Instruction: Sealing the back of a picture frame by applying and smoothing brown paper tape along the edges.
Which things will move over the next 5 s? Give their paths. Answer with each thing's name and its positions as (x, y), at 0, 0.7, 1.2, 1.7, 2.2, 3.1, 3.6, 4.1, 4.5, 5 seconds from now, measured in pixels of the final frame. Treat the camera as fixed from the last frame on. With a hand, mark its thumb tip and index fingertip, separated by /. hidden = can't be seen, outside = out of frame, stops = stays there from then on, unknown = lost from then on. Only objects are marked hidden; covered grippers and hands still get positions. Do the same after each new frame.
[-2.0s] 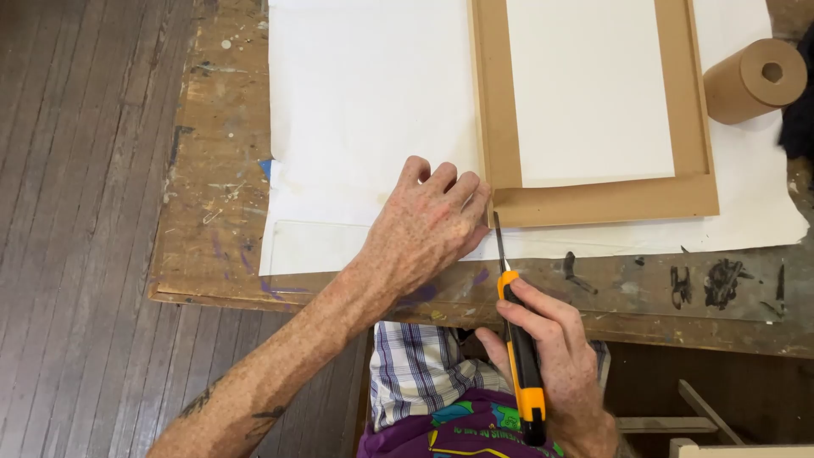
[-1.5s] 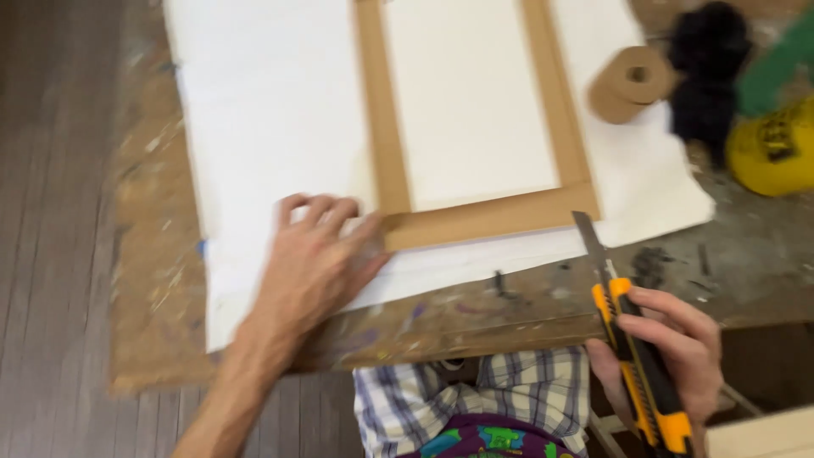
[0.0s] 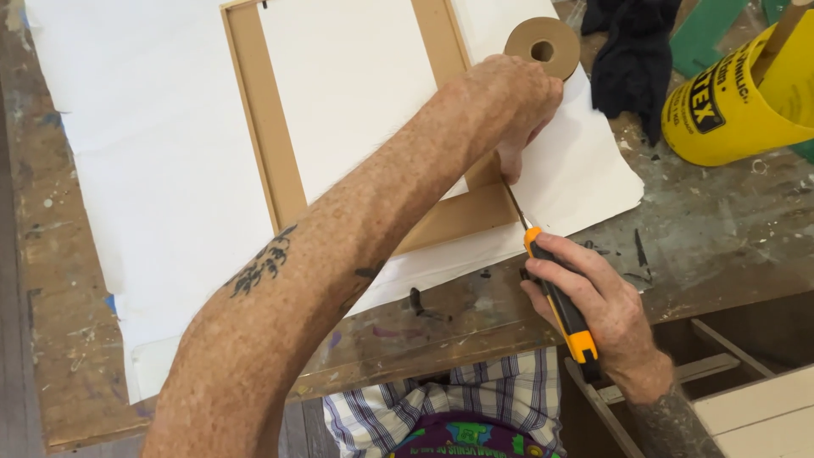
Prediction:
orange and black utility knife: (556, 290) (541, 283) (539, 297) (546, 327) (580, 297) (640, 243) stops
left hand: (507, 187)/(515, 145) (510, 184)/(515, 144) (508, 185)/(518, 140) (508, 185)/(519, 140) (424, 196)/(430, 165) (288, 287)/(281, 287) (287, 284)/(276, 291) (285, 283)/(276, 291) (289, 282)/(280, 288) (296, 285)/(294, 278)
right hand: (525, 284)/(530, 260) (518, 272)/(521, 251) (517, 288)/(525, 266) (525, 323)/(534, 295) unknown

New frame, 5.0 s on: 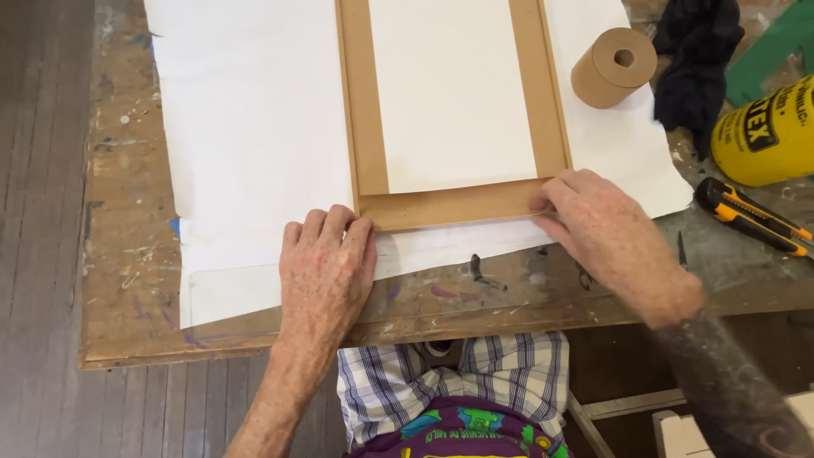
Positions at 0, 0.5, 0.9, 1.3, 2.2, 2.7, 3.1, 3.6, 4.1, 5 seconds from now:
black cloth rag: (694, 66) (694, 66) (694, 66) (694, 66) (679, 70) (585, 142) (480, 222) (415, 209) (366, 217) (363, 202)
left hand: (366, 236)/(366, 228) (361, 234)/(360, 229) (359, 234)/(358, 236) (360, 241)/(357, 233) (409, 299)/(398, 286) (405, 303)/(395, 283) (431, 284)/(403, 241) (445, 286)/(400, 238) (452, 283)/(398, 237) (458, 283)/(398, 238)
right hand: (537, 223)/(540, 212) (529, 221)/(535, 217) (415, 237)/(396, 222) (491, 237)/(496, 226) (719, 34)/outside unknown

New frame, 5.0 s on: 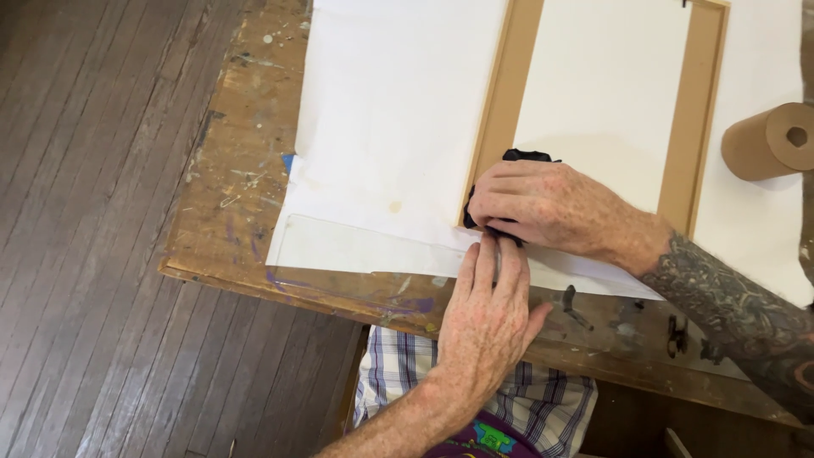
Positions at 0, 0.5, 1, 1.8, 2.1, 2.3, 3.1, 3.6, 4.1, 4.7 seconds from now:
black cloth rag: (504, 197) (522, 156) (604, 214) (710, 234) (696, 226) (704, 198) (702, 211) (773, 224) outside outside
left hand: (552, 305)/(512, 243) (556, 303)/(516, 242) (549, 306)/(514, 244) (629, 329)/(609, 264) (632, 329)/(610, 262) (633, 331)/(609, 263) (632, 331)/(609, 264) (623, 323)/(602, 260) (598, 306)/(591, 253) (601, 308)/(592, 254)
right hand: (479, 215)/(479, 216) (499, 166)/(493, 160) (598, 244)/(557, 242) (714, 288)/(667, 262) (712, 276)/(656, 263) (728, 244)/(674, 230) (706, 248)/(673, 240) (777, 235)/(749, 205) (710, 307)/(710, 261) (723, 298)/(704, 270)

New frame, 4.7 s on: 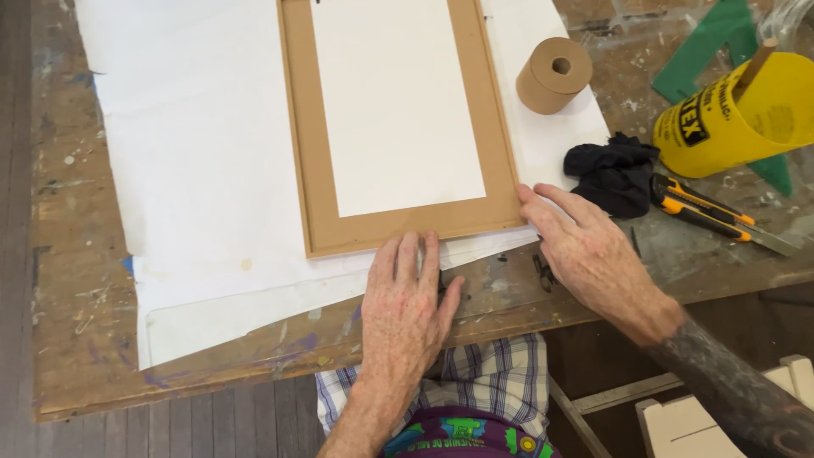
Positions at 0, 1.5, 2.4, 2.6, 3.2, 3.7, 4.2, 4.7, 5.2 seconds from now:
wooden picture frame: (397, 102) (397, 102) (397, 102) (397, 102) (390, 80) (480, 136) (481, 266) (394, 174) (426, 58)
left hand: (461, 276)/(430, 233) (407, 281)/(370, 239) (401, 312)/(384, 272) (427, 312)/(419, 263) (446, 281)/(410, 247) (236, 261)/(98, 225) (194, 221)/outside unknown
right hand: (551, 225)/(523, 209) (543, 262)/(520, 236) (527, 205)/(535, 151) (446, 42)/(446, 5) outside (782, 111)/outside (646, 246)/(748, 181) (605, 268)/(659, 212) (505, 288)/(464, 237)

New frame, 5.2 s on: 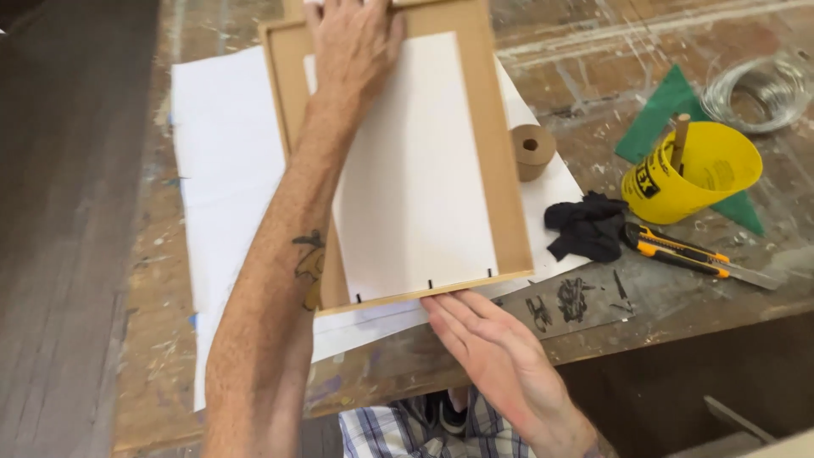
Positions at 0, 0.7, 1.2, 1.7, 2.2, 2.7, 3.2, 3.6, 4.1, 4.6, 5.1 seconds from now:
wooden picture frame: (401, 159) (404, 196) (401, 186) (396, 194) stops
right hand: (470, 319)/(441, 283) (467, 290)/(438, 279) (445, 274)/(422, 273) (484, 290)/(501, 242) (481, 289)/(495, 243) (495, 295)/(505, 247) (492, 289)/(507, 249) (488, 290)/(505, 252) (491, 290)/(507, 252) (492, 294)/(507, 253) (374, 162)/(351, 154)

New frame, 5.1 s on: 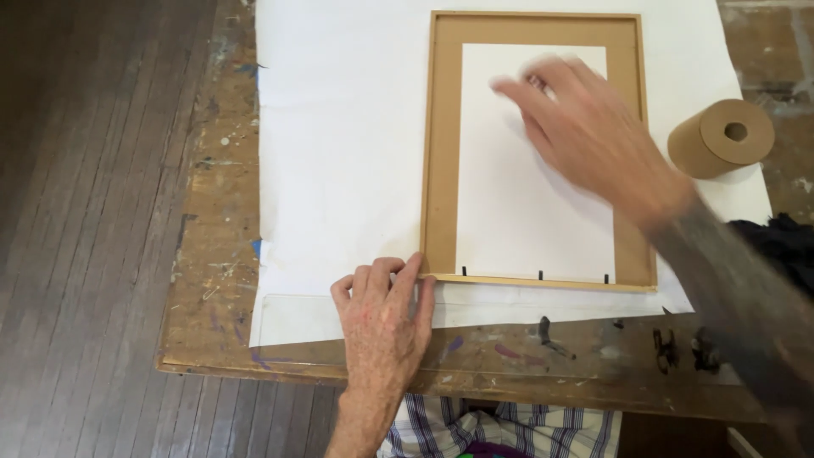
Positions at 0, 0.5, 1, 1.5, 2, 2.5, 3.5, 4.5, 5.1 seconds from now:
roll of brown paper tape: (721, 139) (721, 139) (721, 139) (721, 139) (721, 139) (721, 139) (554, 264) (525, 245) (535, 245)
left hand: (430, 279)/(417, 255) (427, 279)/(419, 257) (450, 290)/(425, 262) (448, 274)/(416, 258) (441, 270)/(410, 256) (446, 276)/(425, 252) (555, 331)/(527, 256) (410, 274)/(401, 258) (417, 272)/(403, 262)
right hand: (532, 107)/(504, 88) (482, 32)/(453, 39) (658, 17)/(622, 26) (579, 63)/(630, 30) (594, 61)/(634, 46) (693, 286)/(673, 250) (545, 313)/(572, 279) (490, 298)/(500, 229) (498, 292)/(506, 227)

